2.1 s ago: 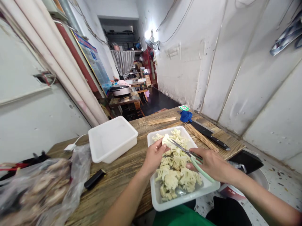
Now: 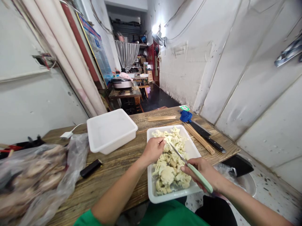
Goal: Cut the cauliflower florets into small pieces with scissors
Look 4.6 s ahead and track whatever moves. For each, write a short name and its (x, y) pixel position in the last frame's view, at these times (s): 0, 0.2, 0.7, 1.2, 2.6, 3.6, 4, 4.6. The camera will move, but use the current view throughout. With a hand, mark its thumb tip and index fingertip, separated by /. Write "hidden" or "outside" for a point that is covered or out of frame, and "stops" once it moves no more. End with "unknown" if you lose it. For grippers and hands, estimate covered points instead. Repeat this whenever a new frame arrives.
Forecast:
green-handled scissors: (188, 164) (188, 162) (186, 139) (184, 138) (198, 173) (199, 169) stops
small cauliflower floret: (167, 141) (167, 141) (176, 147) (174, 148) hidden hidden hidden hidden
round cauliflower floret: (168, 175) (168, 175) (168, 175) (168, 175) (170, 145) (173, 142) (173, 144) (170, 144)
left hand: (166, 142)/(164, 149) (166, 143)/(162, 149) (175, 147)/(177, 143) (172, 145)/(175, 143) (170, 152)/(170, 136) (169, 147)/(177, 134) (166, 148)/(176, 136) (167, 150)/(172, 138)
right hand: (177, 168)/(188, 173) (183, 170)/(193, 174) (174, 149)/(181, 141) (176, 145)/(180, 140) (196, 181)/(200, 188) (204, 181)/(195, 178) (202, 179)/(198, 178) (198, 180)/(203, 182)

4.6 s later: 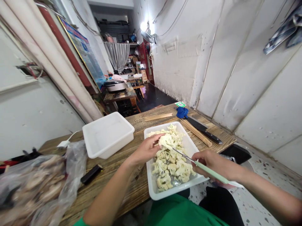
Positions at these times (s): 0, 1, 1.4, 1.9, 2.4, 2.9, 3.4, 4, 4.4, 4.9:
green-handled scissors: (195, 163) (179, 139) (179, 142) (187, 129) (187, 156) (188, 158) (187, 159) (187, 158) (187, 158) (186, 155)
round cauliflower floret: (166, 142) (172, 144) (170, 144) (157, 139) (164, 135) (164, 136) (163, 135) (165, 136) (166, 138) (163, 138)
left hand: (164, 147)/(168, 136) (173, 145)/(177, 138) (168, 148)/(170, 142) (157, 135)/(153, 135) (162, 135)/(162, 135) (164, 139)/(160, 126) (161, 138)/(162, 125) (163, 139)/(164, 127) (163, 141)/(164, 128) (159, 139)/(159, 129)
right hand: (196, 173)/(200, 174) (175, 145)/(174, 135) (177, 148)/(176, 139) (179, 133)/(183, 130) (184, 158)/(186, 167) (180, 164)/(188, 169) (178, 165)/(188, 173) (179, 163)/(189, 171) (178, 162)/(188, 170) (182, 158)/(187, 166)

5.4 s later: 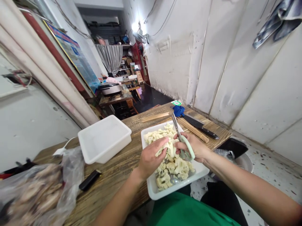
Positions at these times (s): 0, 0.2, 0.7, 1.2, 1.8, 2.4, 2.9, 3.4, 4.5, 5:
green-handled scissors: (180, 136) (177, 133) (181, 125) (196, 138) (192, 151) (188, 155) (188, 157) (188, 156) (186, 154) (192, 136)
cauliflower floret piece: hidden hidden hidden (173, 136) (165, 131) (166, 134) (166, 134) (168, 133) (168, 139) hidden
left hand: (165, 150)/(170, 139) (165, 148)/(168, 138) (159, 141)/(161, 135) (173, 137)/(173, 138) (165, 134)/(165, 131) (163, 136)/(166, 135) (163, 136)/(165, 136) (164, 137)/(168, 137) (164, 140)/(167, 139) (157, 134)/(159, 131)
right hand: (170, 146)/(176, 138) (170, 145)/(173, 136) (172, 132)/(178, 128) (191, 136)/(191, 143) (192, 150)/(190, 160) (182, 162)/(186, 166) (182, 164)/(190, 172) (182, 162)/(190, 169) (177, 159)/(189, 164) (190, 134)/(188, 144)

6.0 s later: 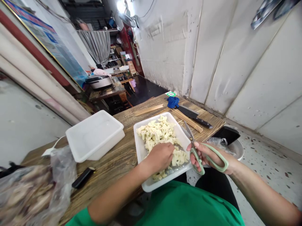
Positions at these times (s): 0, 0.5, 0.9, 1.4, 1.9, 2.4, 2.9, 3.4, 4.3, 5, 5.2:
green-handled scissors: (193, 144) (186, 159) (190, 156) (186, 149) (184, 148) (181, 149) (180, 149) (184, 131) (177, 125) (174, 152) (175, 150)
large cauliflower floret: (177, 157) (162, 135) (159, 132) (158, 132) (155, 128) (157, 128) (155, 132) (154, 131) (144, 133) (146, 127) (153, 131)
left hand: (171, 153)/(171, 155) (157, 135)/(154, 134) (155, 132)/(154, 129) (156, 132)/(156, 127) (153, 129)/(154, 125) (156, 131)/(158, 125) (154, 133)/(158, 133) (155, 132)/(156, 128) (145, 132)/(145, 129) (150, 130)/(146, 128) (157, 132)/(152, 129)
right hand: (194, 142)/(188, 152) (184, 164)/(188, 173) (183, 163)/(195, 165) (179, 159)/(189, 160) (178, 155)/(189, 160) (174, 150)/(184, 163) (171, 148)/(180, 159) (175, 140)/(179, 138) (169, 133)/(174, 127) (176, 151)/(173, 165) (173, 150)/(173, 159)

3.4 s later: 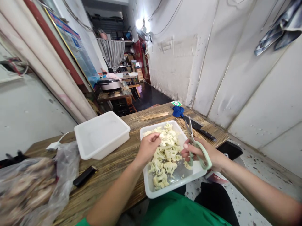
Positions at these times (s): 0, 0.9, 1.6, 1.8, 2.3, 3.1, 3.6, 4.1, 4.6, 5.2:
green-handled scissors: (193, 141) (184, 134) (183, 160) (183, 157) (182, 160) (181, 163) (182, 161) (182, 157) (186, 153) (183, 154)
large cauliflower floret: (165, 137) (154, 138) (158, 132) (163, 137) (159, 134) (159, 135) (162, 138) (158, 135) (158, 133) (160, 133)
left hand: (163, 138)/(163, 135) (152, 137)/(153, 134) (159, 135)/(154, 133) (164, 139)/(160, 135) (160, 138)/(157, 128) (160, 140)/(155, 127) (163, 144)/(160, 131) (161, 141)/(158, 132) (158, 136)/(157, 132) (160, 132)/(158, 137)
right hand: (184, 148)/(186, 147) (176, 140)/(181, 135) (185, 159)/(180, 172) (183, 157)/(180, 167) (179, 165)/(185, 176) (179, 167)/(180, 177) (179, 164)/(179, 175) (177, 158)/(180, 168) (187, 151)/(181, 162) (182, 153)/(181, 165)

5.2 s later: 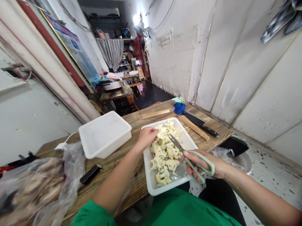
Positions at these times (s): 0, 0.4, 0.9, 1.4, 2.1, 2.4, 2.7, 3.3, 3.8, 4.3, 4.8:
green-handled scissors: (184, 152) (195, 148) (199, 149) (204, 171) (197, 171) (195, 173) (197, 168) (184, 144) (190, 131) (187, 135) (187, 129)
thick-stemmed cauliflower floret: hidden (172, 164) (174, 165) (171, 145) (171, 144) (172, 145) (162, 140) (174, 150) (163, 145) (166, 143) hidden
left hand: (161, 130)/(159, 135) (157, 129)/(156, 126) (170, 163)/(172, 166) (170, 149)/(168, 144) (170, 149)/(168, 140) (172, 151)/(173, 145) (162, 145)/(162, 145) (171, 146)/(174, 149) (167, 147)/(166, 140) (164, 139)/(168, 141) (175, 159)/(169, 158)
right hand: (183, 151)/(182, 162) (196, 145)/(191, 155) (200, 148)/(194, 157) (205, 177)/(212, 193) (191, 183)/(198, 185) (187, 182)/(196, 186) (192, 178)/(201, 184) (181, 149)/(179, 144) (184, 141)/(184, 134) (180, 142)/(184, 140) (179, 134)/(183, 133)

